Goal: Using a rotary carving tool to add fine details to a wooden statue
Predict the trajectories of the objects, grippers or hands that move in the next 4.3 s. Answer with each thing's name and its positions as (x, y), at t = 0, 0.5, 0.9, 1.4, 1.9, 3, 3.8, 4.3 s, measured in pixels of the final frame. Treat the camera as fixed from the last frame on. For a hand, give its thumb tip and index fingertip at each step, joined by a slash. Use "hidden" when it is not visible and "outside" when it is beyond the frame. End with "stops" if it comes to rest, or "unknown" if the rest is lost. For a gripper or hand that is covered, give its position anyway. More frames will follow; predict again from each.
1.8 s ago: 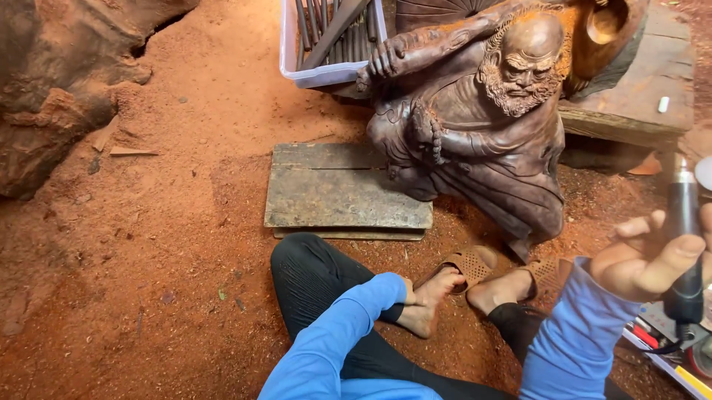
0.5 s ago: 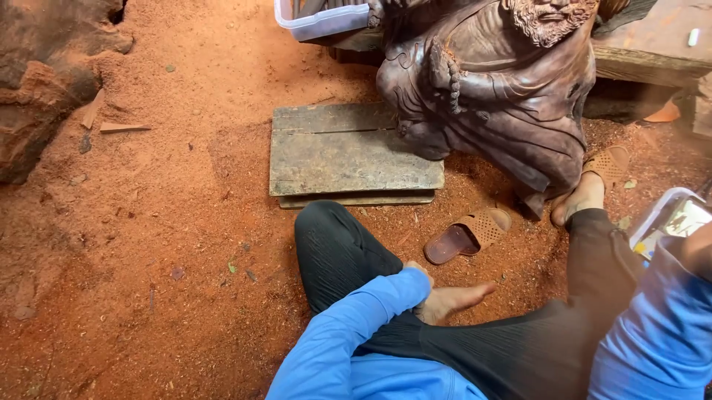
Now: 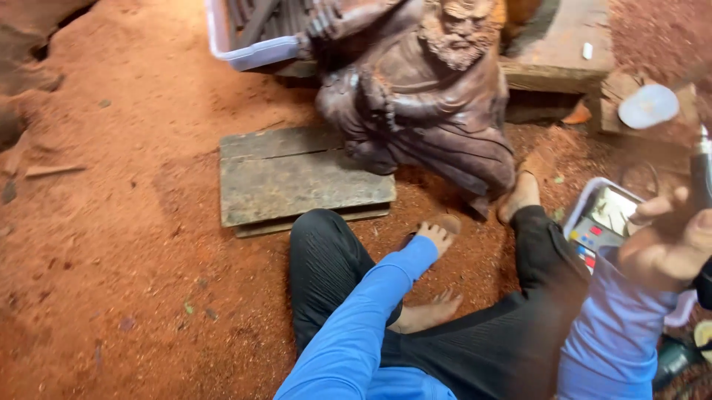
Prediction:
black rotary carving tool: (703, 194) (680, 205) (660, 215) (471, 229) (460, 218) (596, 145) (589, 169) (424, 123)
brown perforated sandal: (439, 230) (428, 240) (398, 262) hidden hidden (388, 252) stops
left hand: (442, 245)/(450, 236) (431, 245)/(429, 239) (403, 287)/(402, 285) (451, 200)/(477, 200) (460, 199)/(475, 196) (432, 272)/(431, 272) (430, 252)/(431, 252) (417, 120)/(421, 114)
right hand: (710, 218)/(698, 187) outside (657, 213)/(679, 181) (447, 223)/(462, 203) (454, 235)/(470, 198) (577, 145)/(575, 148) (567, 174)/(571, 174) (415, 153)/(436, 106)

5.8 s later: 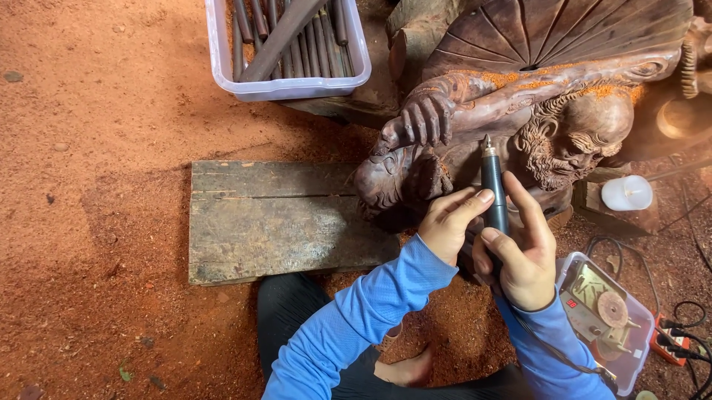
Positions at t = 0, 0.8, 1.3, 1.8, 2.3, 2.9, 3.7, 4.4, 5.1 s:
black rotary carving tool: (494, 200) (491, 233) (490, 317) (567, 334) (604, 376) (574, 370) (495, 357) (468, 355) (515, 334)
carved wooden statue of a bearded man: (506, 150) (506, 150) (506, 150) (465, 181) (456, 226) (372, 250) (360, 234) (372, 237) (378, 232)
left hand: (497, 191)/(499, 205) (495, 231)/(501, 232) (471, 323)/(479, 298) (620, 44)/outside (667, 121)/(592, 55) (253, 167)/(225, 196) (233, 135)/(213, 159) (238, 139)/(223, 152) (219, 175)/(215, 185)
right hand: (491, 230)/(513, 175) (481, 260)/(509, 212) (470, 332)/(480, 300) (542, 323)/(546, 313) (576, 357)/(582, 352) (547, 358)/(548, 352) (471, 354)/(472, 356) (448, 347)/(449, 353) (495, 317)/(497, 323)

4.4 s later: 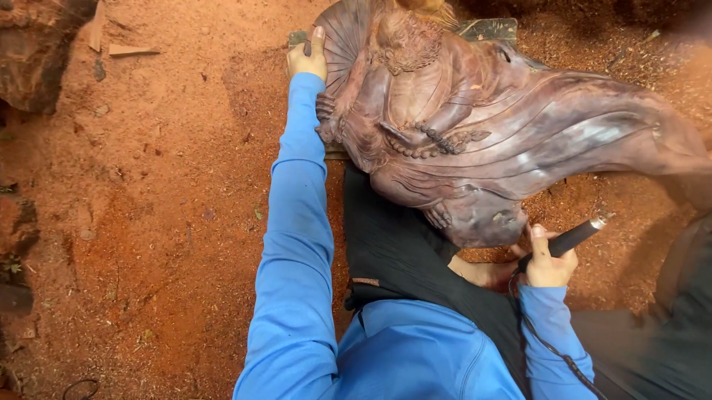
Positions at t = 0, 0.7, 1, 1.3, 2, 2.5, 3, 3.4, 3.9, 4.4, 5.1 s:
black rotary carving tool: (565, 241) (639, 219) (662, 196) (673, 192) (700, 192) (697, 207) outside outside outside outside (653, 330)
carved wooden statue of a bearded man: (467, 128) (464, 114) (480, 109) (488, 109) (493, 125) (502, 121) (508, 159) (540, 196) (613, 247) (622, 229) (575, 217)
left hand: (320, 31)/(317, 52) (315, 72)/(316, 85) (324, 78)/(312, 80) (328, 84)/(318, 85) (330, 126)/(328, 123) (335, 120)/(330, 118) (351, 160)/(341, 149) (370, 201)/(354, 179) (431, 221)/(426, 177) (551, 195)/(562, 215) (393, 219)/(393, 129)
right hand: (539, 231)/(540, 238) (611, 199)/(614, 207) (640, 175)/(643, 184) (643, 171)/(645, 176) (681, 169)/outside (679, 184)/(680, 189) outside (710, 301)/outside (663, 302)/(669, 288) (682, 325)/(695, 300) (598, 317)/(601, 314)

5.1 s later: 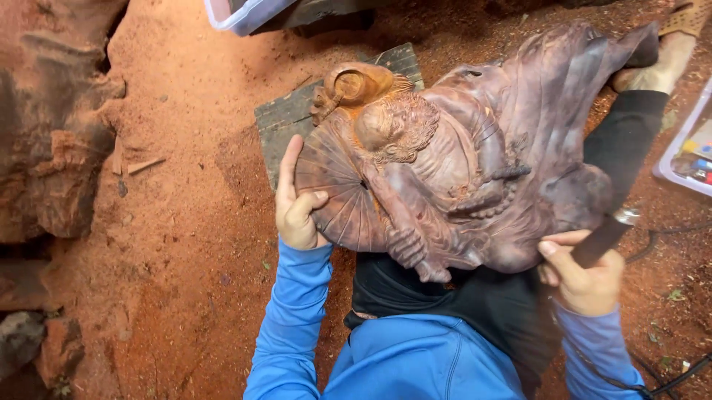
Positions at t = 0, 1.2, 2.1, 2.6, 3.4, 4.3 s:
black rotary carving tool: (597, 241) (567, 252) (520, 299) (555, 295) (616, 258) (572, 231)
carved wooden statue of a bearded man: (473, 161) (454, 163) (454, 163) (454, 163) (390, 154) (449, 140)
left hand: (321, 206)/(301, 138) (320, 224)/(294, 206) (507, 295)/(526, 272) (392, 286)/(399, 290) (289, 206)/(260, 146) (294, 180)/(249, 148)
right hand: (549, 246)/(551, 243) (553, 286)/(589, 232) (525, 337)/(525, 285) (549, 335)/(569, 275) (589, 284)/(599, 240) (529, 228)/(557, 192)

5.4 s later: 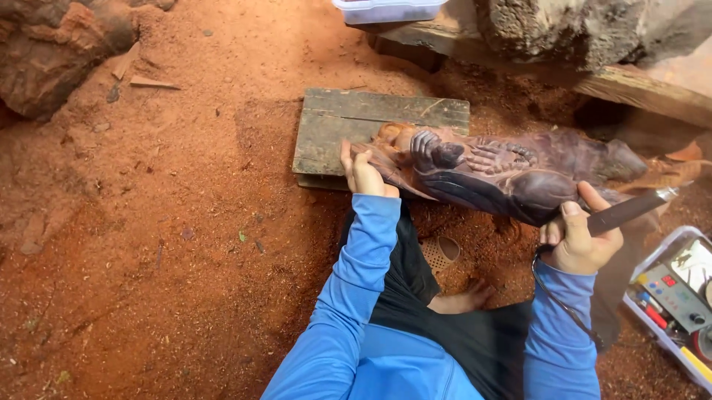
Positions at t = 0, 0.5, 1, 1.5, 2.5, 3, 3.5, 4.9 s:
black rotary carving tool: (617, 214) (581, 163) (590, 150) (604, 75) (591, 138) outside hidden (671, 210)
carved wooden statue of a bearded man: (495, 172) (480, 156) (488, 150) (488, 109) (498, 102) (497, 118) (501, 118) (520, 112)
left hand: (366, 157)/(345, 136) (354, 151)/(339, 138) (356, 141)/(341, 127) (370, 117)/(357, 113) (374, 115)/(360, 120) (367, 124)/(353, 121) (372, 122)/(358, 120) (380, 113)/(371, 110)
right hand: (573, 207)/(585, 186) (541, 163)/(547, 144) (555, 150)/(562, 128) (562, 81)/(566, 71) (573, 155)/(599, 122) outside outside (656, 231)/(671, 195)

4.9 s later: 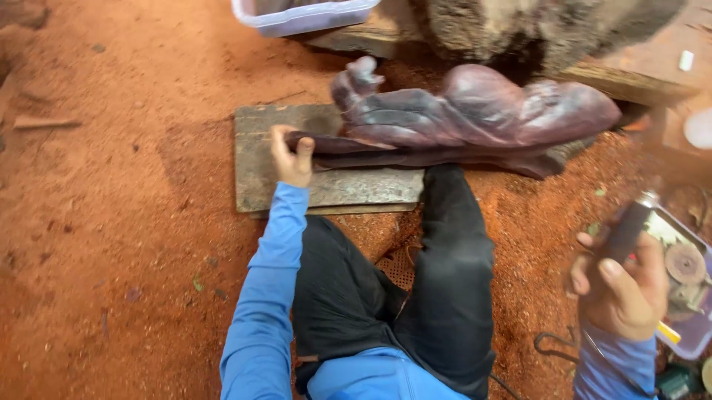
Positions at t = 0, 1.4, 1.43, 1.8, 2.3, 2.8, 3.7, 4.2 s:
black rotary carving tool: (619, 244) (539, 192) (534, 193) (521, 192) (537, 191) (557, 204) (542, 227) (541, 228)
carved wooden statue of a bearded man: (462, 122) (422, 113) (422, 113) (425, 122) (429, 127) (433, 147) (434, 163) (434, 159)
left hand: (309, 143)/(299, 133) (298, 140)/(278, 115) (298, 141)/(279, 116) (304, 144)/(287, 122) (310, 155)/(295, 136) (326, 199)/(307, 181) (326, 204)/(308, 179) (331, 200)/(309, 177)
right hand: (606, 268)/(618, 226) (537, 231)/(558, 170) (534, 231)/(554, 169) (519, 231)/(535, 168) (536, 231)/(556, 165) (555, 242)/(577, 174) (542, 266)/(560, 200) (546, 276)/(559, 197)

